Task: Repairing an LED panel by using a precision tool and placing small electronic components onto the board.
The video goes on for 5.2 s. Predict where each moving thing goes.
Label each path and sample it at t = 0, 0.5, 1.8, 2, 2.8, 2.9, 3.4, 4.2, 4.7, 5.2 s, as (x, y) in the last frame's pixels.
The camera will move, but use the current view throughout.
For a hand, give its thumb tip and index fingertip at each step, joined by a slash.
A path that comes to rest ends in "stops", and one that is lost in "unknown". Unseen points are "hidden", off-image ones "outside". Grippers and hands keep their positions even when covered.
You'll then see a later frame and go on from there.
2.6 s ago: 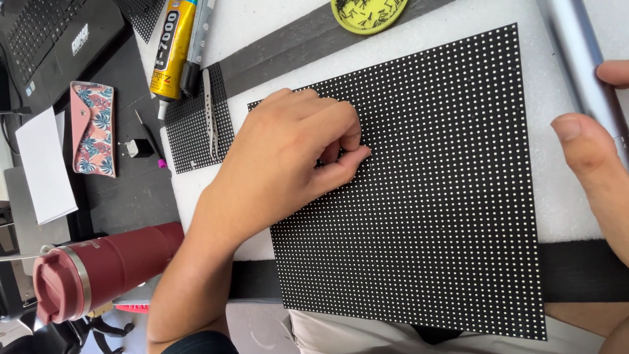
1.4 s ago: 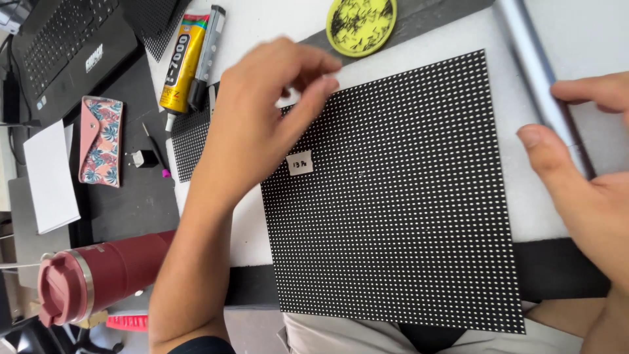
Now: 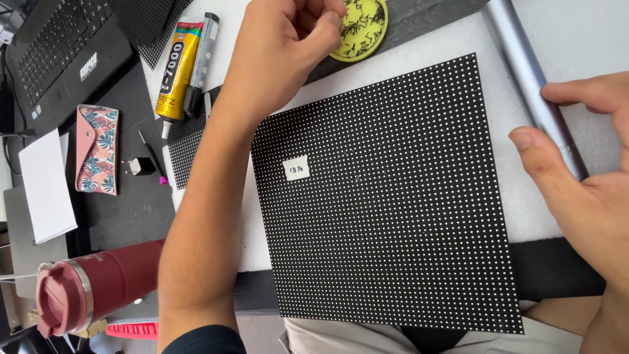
left hand: (335, 14)/(344, 17) (394, 63)/(412, 74) (396, 133)/(413, 123) (396, 133)/(417, 132) (402, 142)/(418, 141) (401, 142)/(417, 139) (400, 147)/(413, 136) (333, 26)/(339, 16) (335, 28)/(332, 32) (331, 10)/(328, 17)

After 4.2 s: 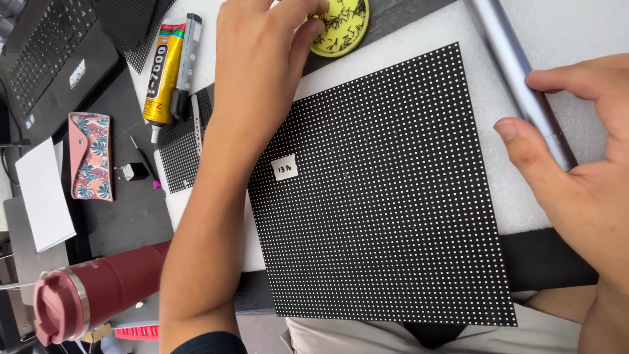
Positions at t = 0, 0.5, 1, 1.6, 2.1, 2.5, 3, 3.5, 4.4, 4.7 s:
left hand: (313, 22)/(318, 11) (317, 24)/(314, 28) (308, 6)/(306, 13) (313, 7)/(317, 17) (324, 9)/(332, 16) (441, 103)/(443, 107) (475, 104)/(472, 104) (503, 127)/(485, 131) (509, 118)/(479, 146) (506, 118)/(477, 146)
right hand: (511, 120)/(533, 84) (511, 120)/(531, 83) (513, 119)/(534, 83) (510, 120)/(535, 82) (514, 120)/(539, 79) (513, 119)/(543, 77) (538, 111)/(546, 80) (539, 109)/(547, 80) (530, 108)/(546, 84) (531, 106)/(547, 82)

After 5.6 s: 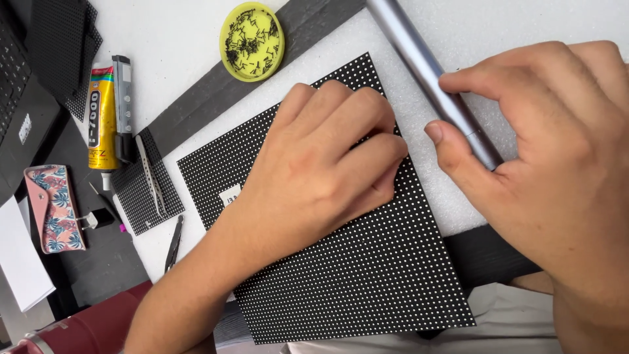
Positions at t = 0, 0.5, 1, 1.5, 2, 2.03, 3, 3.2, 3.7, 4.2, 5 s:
left hand: (399, 138)/(383, 152) (408, 141)/(398, 153) (415, 143)/(407, 152) (415, 144)/(411, 147) (398, 138)/(405, 134) (395, 140)/(405, 131) (417, 163)/(405, 167) (426, 168)/(409, 167) (423, 169)/(409, 167) (417, 165)/(412, 164) (416, 172)/(406, 170)

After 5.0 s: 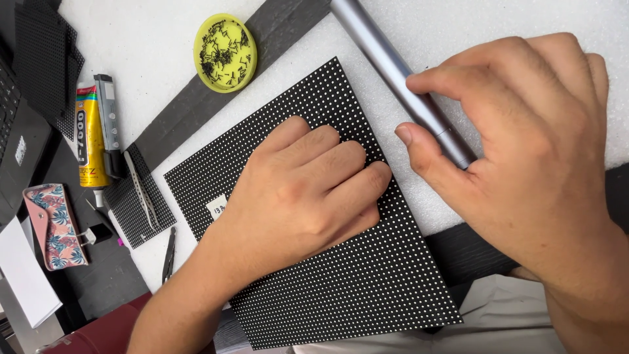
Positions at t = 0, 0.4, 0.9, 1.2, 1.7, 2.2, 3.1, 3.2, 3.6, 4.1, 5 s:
left hand: (380, 176)/(372, 175) (382, 174)/(373, 172) (387, 179)/(377, 172) (391, 183)/(377, 173) (389, 179)/(375, 173) (391, 177)/(379, 171) (380, 174)/(371, 177) (366, 169)/(365, 178) (254, 72)/(217, 106) (206, 54)/(202, 36) (181, 52)/(170, 60)

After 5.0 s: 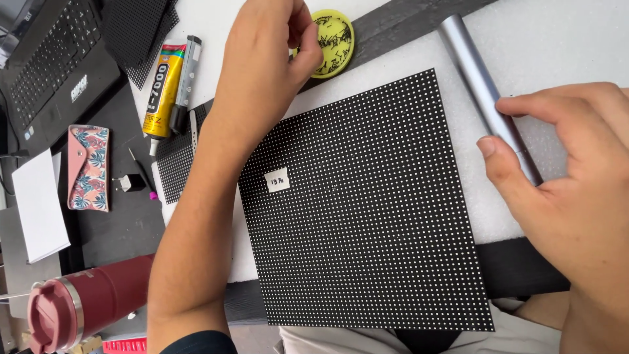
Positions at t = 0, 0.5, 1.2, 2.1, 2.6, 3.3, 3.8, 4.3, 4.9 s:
left hand: (310, 32)/(302, 36) (307, 28)/(325, 33) (293, 37)/(315, 39) (311, 54)/(346, 56) (369, 171)/(391, 154) (373, 173)/(385, 160) (391, 172)/(397, 165) (363, 140)/(370, 136) (318, 38)/(317, 42)

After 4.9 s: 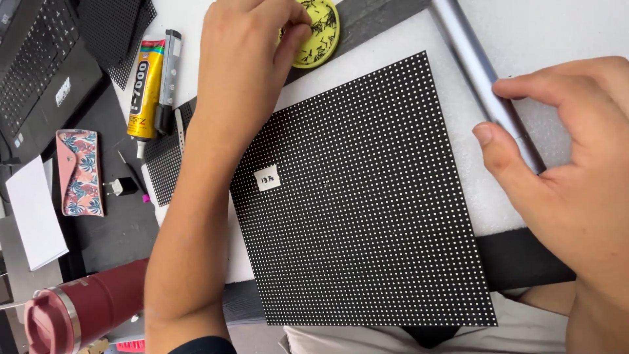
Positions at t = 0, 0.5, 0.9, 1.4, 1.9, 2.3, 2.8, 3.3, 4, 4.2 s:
silver-blue electric precision screwdriver: (488, 87) (489, 87) (489, 87) (489, 89) (491, 90) (491, 92) (487, 87) (519, 75) (173, 3) (170, 35)
left hand: (301, 27)/(300, 31) (289, 18)/(303, 20) (332, 69)/(369, 37) (410, 159)/(455, 135) (410, 159)/(454, 135) (407, 150)/(464, 139) (397, 156)/(435, 114) (445, 141)/(447, 113) outside (142, 6)/outside
right hand: (488, 124)/(502, 89) (490, 126)/(504, 89) (489, 123)/(503, 87) (488, 120)/(504, 89) (486, 118)/(504, 92) (489, 118)/(503, 93) (483, 123)/(511, 76) (534, 117)/(548, 66) (430, 196)/(453, 127) (409, 215)/(422, 151)

